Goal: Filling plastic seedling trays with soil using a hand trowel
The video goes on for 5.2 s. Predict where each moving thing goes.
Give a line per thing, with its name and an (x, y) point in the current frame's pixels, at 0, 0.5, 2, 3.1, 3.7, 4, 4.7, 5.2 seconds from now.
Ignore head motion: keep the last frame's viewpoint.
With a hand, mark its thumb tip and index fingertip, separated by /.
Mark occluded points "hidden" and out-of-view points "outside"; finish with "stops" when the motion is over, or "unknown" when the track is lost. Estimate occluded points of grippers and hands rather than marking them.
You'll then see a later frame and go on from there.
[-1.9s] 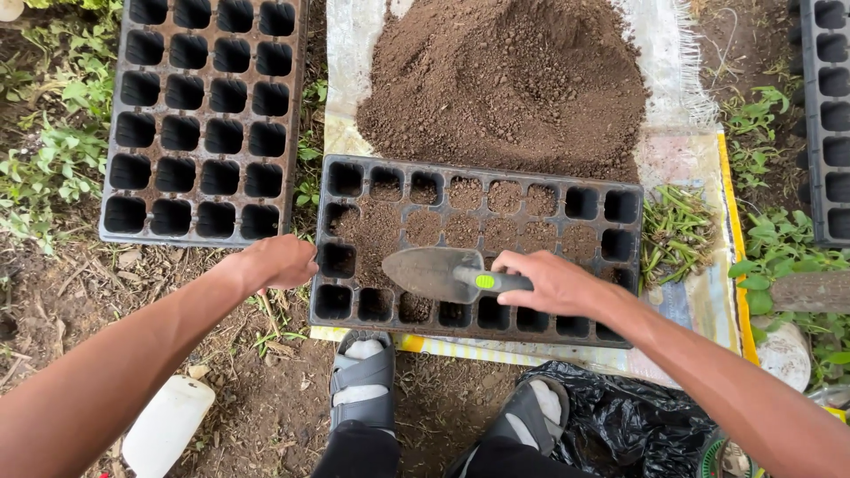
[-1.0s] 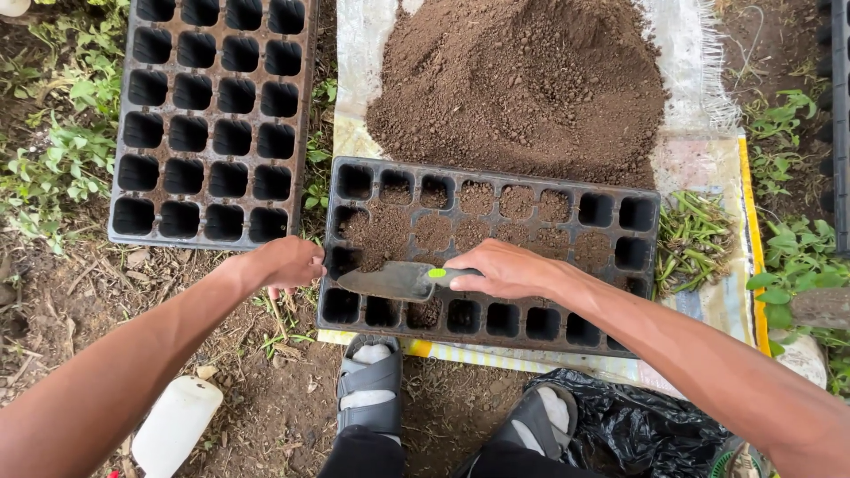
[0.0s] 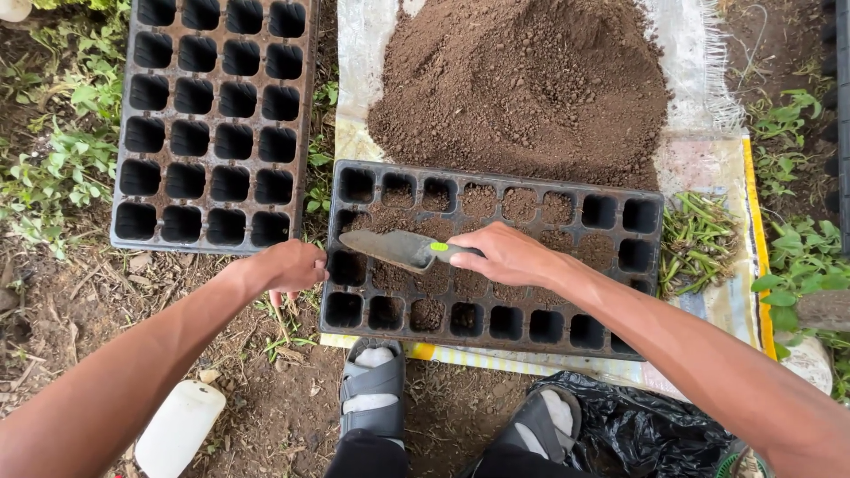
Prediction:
gray hand trowel with green dot: (412, 250) (417, 257) (424, 239) (403, 248) (425, 262) (498, 192) (709, 117) (621, 89)
left hand: (325, 276)/(319, 281) (326, 277)/(319, 281) (324, 277)/(320, 280) (332, 277)/(306, 296) (334, 280)/(294, 309) (322, 283)/(303, 300) (360, 244)/(345, 180) (369, 229)/(348, 181)
right hand: (456, 258)/(443, 247) (465, 267)/(453, 255) (471, 250)/(461, 237) (445, 256)/(443, 258) (470, 268)/(465, 267) (538, 212)/(533, 206) (710, 169)/(731, 145) (630, 133)/(636, 125)

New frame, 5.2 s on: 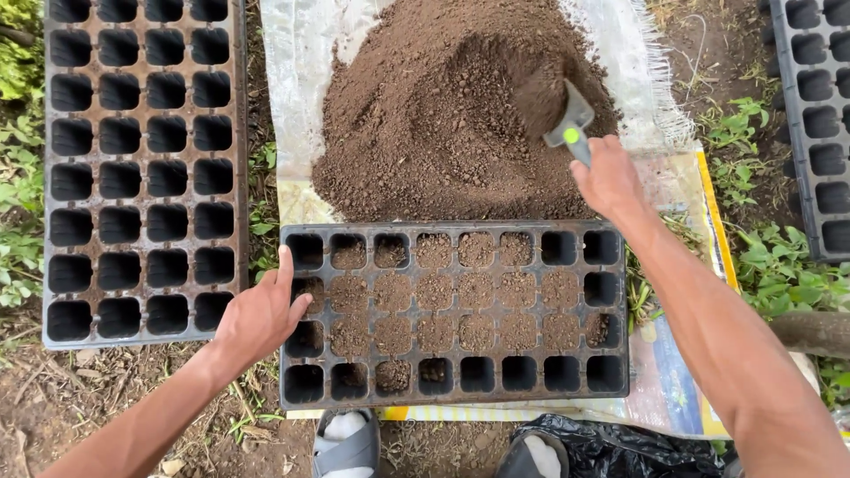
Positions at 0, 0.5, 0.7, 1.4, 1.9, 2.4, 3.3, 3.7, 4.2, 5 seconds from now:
gray hand trowel with green dot: (563, 119) (524, 131) (531, 138) (549, 186) (543, 248) (490, 288) (493, 296) (531, 343) (522, 346) (512, 320)
left hand: (314, 304)/(288, 254) (315, 305)/(287, 253) (305, 302)/(287, 255) (295, 311)/(285, 264) (304, 314)/(283, 270) (302, 316)/(284, 268) stops
right hand: (578, 164)/(584, 153) (533, 163)/(540, 155) (543, 169)/(546, 161) (575, 232)/(578, 212) (571, 297)/(574, 266) (527, 329)/(528, 289) (537, 336)/(531, 302) (581, 365)/(567, 337) (578, 366)/(562, 347) (562, 355)/(550, 327)

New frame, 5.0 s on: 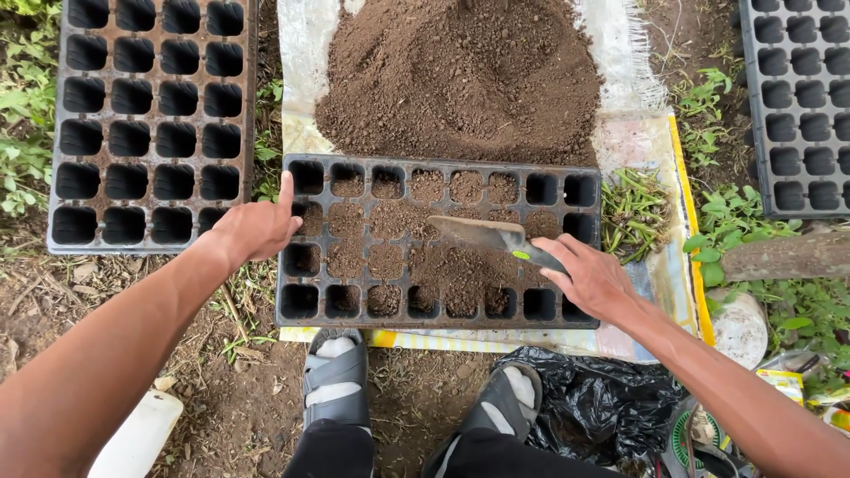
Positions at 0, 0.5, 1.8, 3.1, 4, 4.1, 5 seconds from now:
gray hand trowel with green dot: (498, 239) (477, 203) (433, 261) (449, 270) (467, 267) (466, 265) (455, 294)
right hand: (542, 270)/(531, 245) (519, 244)/(506, 210) (488, 286)/(464, 263) (481, 323)/(475, 286) (498, 318)/(491, 282) (498, 317)/(489, 282) (475, 353)/(474, 335)

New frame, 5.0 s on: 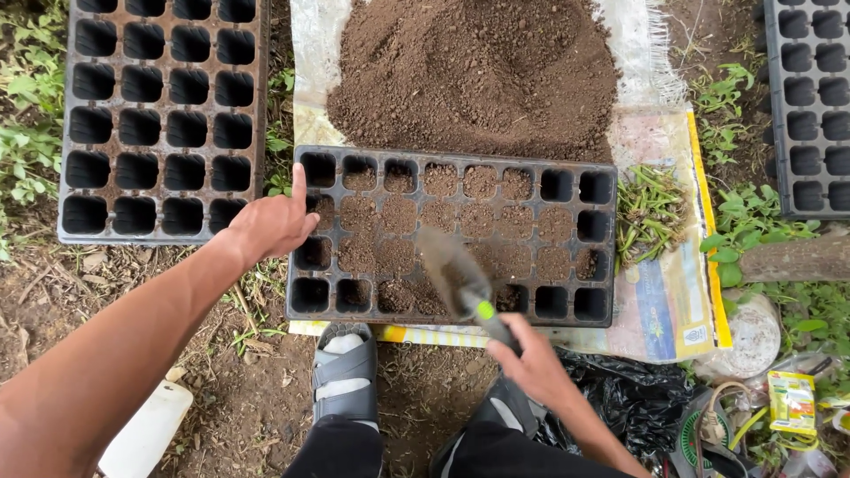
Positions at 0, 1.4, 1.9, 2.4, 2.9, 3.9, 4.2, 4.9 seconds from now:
gray hand trowel with green dot: (467, 288) (450, 303) (510, 283) (527, 290) (545, 257) (548, 57) (540, 48) (613, 199)
left hand: (317, 216)/(300, 171) (318, 216)/(302, 170) (315, 218)/(303, 171) (315, 217)/(300, 170) (319, 202)/(302, 164) (373, 196)/(356, 139) (374, 196)/(356, 140) (364, 196)/(351, 145)
right hand: (488, 347)/(486, 329) (481, 349)/(470, 350) (532, 334)/(514, 334) (546, 341)/(530, 336) (555, 314)/(546, 307) (560, 106)/(570, 95) (547, 91)/(553, 90) (621, 256)/(631, 236)

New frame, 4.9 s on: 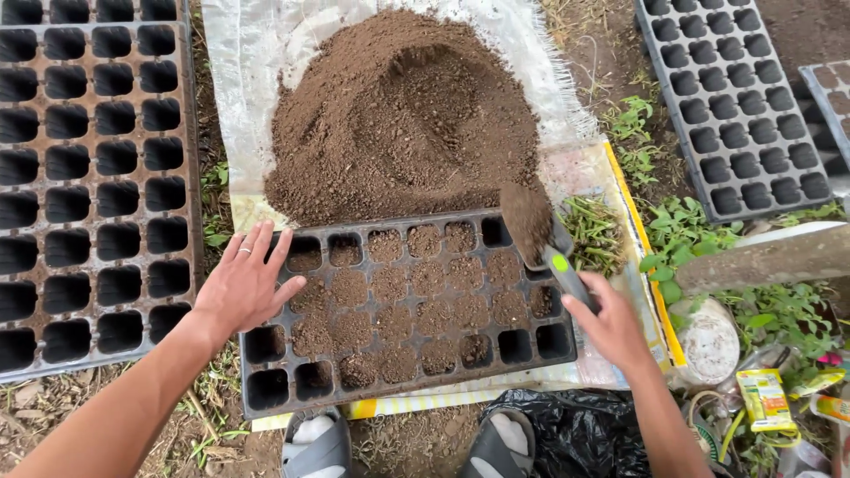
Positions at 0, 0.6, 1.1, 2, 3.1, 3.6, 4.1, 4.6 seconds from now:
gray hand trowel with green dot: (547, 246) (570, 282) (523, 299) (525, 285) (551, 284) (577, 253) (576, 296) (562, 282)
right hand: (564, 300)/(571, 277) (584, 342)/(595, 318) (541, 357)/(538, 333) (548, 326)/(531, 313) (563, 338)/(555, 320) (589, 301)/(596, 265) (599, 350)/(598, 313) (576, 331)/(584, 297)

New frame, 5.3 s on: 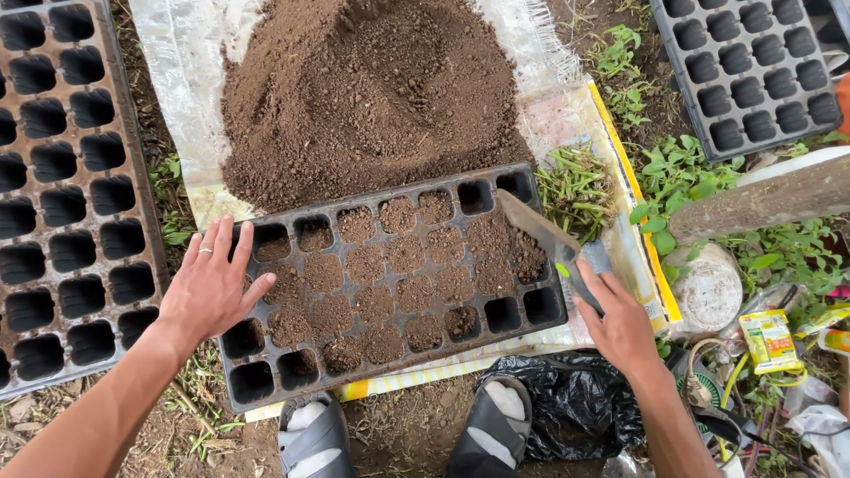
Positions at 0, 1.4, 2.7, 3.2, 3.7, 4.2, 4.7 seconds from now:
gray hand trowel with green dot: (555, 244) (539, 279) (478, 246) (475, 297) (511, 61) (413, 69) (428, 71)
right hand: (579, 301)/(579, 264) (575, 330)/(563, 292) (512, 288)/(503, 253) (519, 333)/(507, 297) (513, 110)/(530, 87) (427, 108)/(440, 92) (447, 113)/(454, 98)

